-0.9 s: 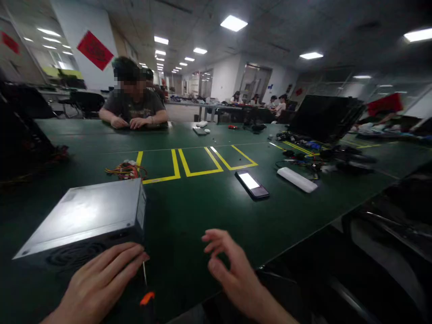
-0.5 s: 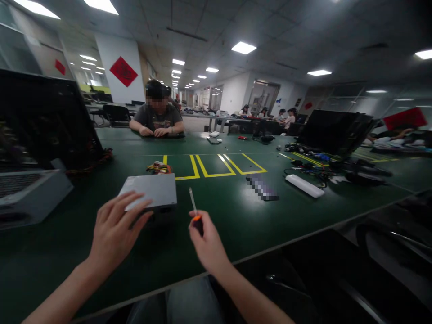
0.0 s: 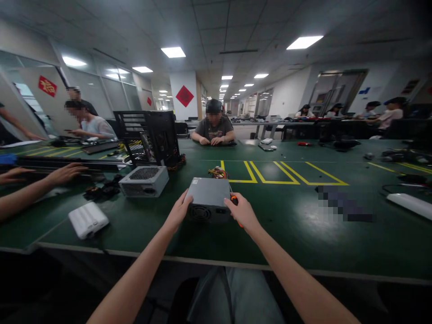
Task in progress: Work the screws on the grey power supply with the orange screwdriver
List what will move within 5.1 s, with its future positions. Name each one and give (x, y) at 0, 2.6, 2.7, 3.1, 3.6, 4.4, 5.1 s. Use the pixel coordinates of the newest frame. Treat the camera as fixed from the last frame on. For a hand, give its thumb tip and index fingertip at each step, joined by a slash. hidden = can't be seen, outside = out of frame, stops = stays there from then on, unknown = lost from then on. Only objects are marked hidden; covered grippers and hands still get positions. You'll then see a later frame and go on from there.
grey power supply with coloured wires: (209, 199) (247, 188) stops
orange and black screwdriver: (234, 199) (280, 195) (281, 199) (298, 219) (303, 245) (298, 244) (297, 244)
left hand: (178, 201)/(178, 194) (221, 189)/(215, 183) unknown
right hand: (214, 205)/(215, 202) (262, 197)/(257, 198) (261, 199)/(256, 200) (284, 230)/(283, 218) (296, 255)/(293, 251) (293, 255)/(288, 249) (293, 256)/(288, 250)

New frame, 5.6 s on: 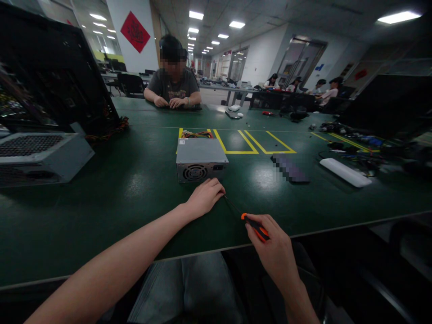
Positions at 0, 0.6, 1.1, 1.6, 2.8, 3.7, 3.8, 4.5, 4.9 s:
orange and black screwdriver: (246, 218) (243, 212) (232, 191) (231, 190) (240, 193) stops
left hand: (210, 199)/(211, 200) (201, 193)/(201, 195) (199, 184)/(202, 182) (194, 171)/(198, 165) (204, 178)/(210, 174) stops
right hand: (239, 232)/(235, 225) (235, 224)/(232, 217) (223, 204)/(220, 197) (220, 201)/(217, 196) (229, 206)/(229, 198) stops

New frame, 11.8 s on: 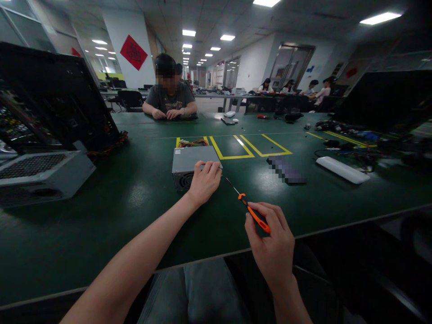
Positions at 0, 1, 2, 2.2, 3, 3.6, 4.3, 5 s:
orange and black screwdriver: (244, 199) (244, 199) (235, 193) (235, 193) (237, 199) (243, 201) (247, 207) (244, 205)
left hand: (207, 179)/(208, 177) (207, 179)/(208, 177) (205, 180)/(208, 178) (205, 180)/(208, 178) (205, 180)/(208, 177) (209, 183)/(212, 181) (207, 185)/(209, 180) (201, 194)/(205, 188)
right hand: (240, 223)/(237, 212) (239, 220)/(237, 211) (228, 213)/(230, 205) (226, 214)/(227, 205) (228, 213)/(227, 210) (235, 216)/(235, 212) (242, 224)/(241, 217) (238, 220)/(238, 213)

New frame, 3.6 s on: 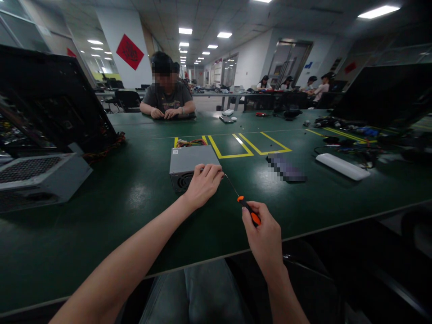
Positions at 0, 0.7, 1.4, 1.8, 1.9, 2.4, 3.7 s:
grey power supply with coloured wires: (194, 167) (194, 166) (194, 166) (195, 167) (196, 168) (191, 152) (190, 165)
orange and black screwdriver: (242, 201) (246, 207) (243, 205) (226, 160) (226, 158) (228, 159) (283, 208)
left hand: (208, 183)/(210, 180) (205, 185)/(207, 179) (199, 194)/(203, 188) (154, 166)/(159, 164) (159, 166)/(165, 167) (161, 174)/(153, 154) (207, 193)/(203, 195)
right hand: (234, 216)/(234, 212) (241, 225)/(240, 217) (238, 220)/(237, 212) (217, 167)/(213, 171) (215, 163)/(211, 168) (217, 165)/(216, 169) (271, 221)/(265, 219)

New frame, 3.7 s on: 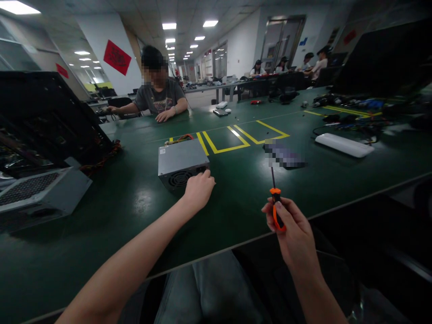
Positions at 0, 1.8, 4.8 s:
left hand: (203, 189)/(200, 191) (173, 220)/(173, 210) (171, 183)/(176, 169)

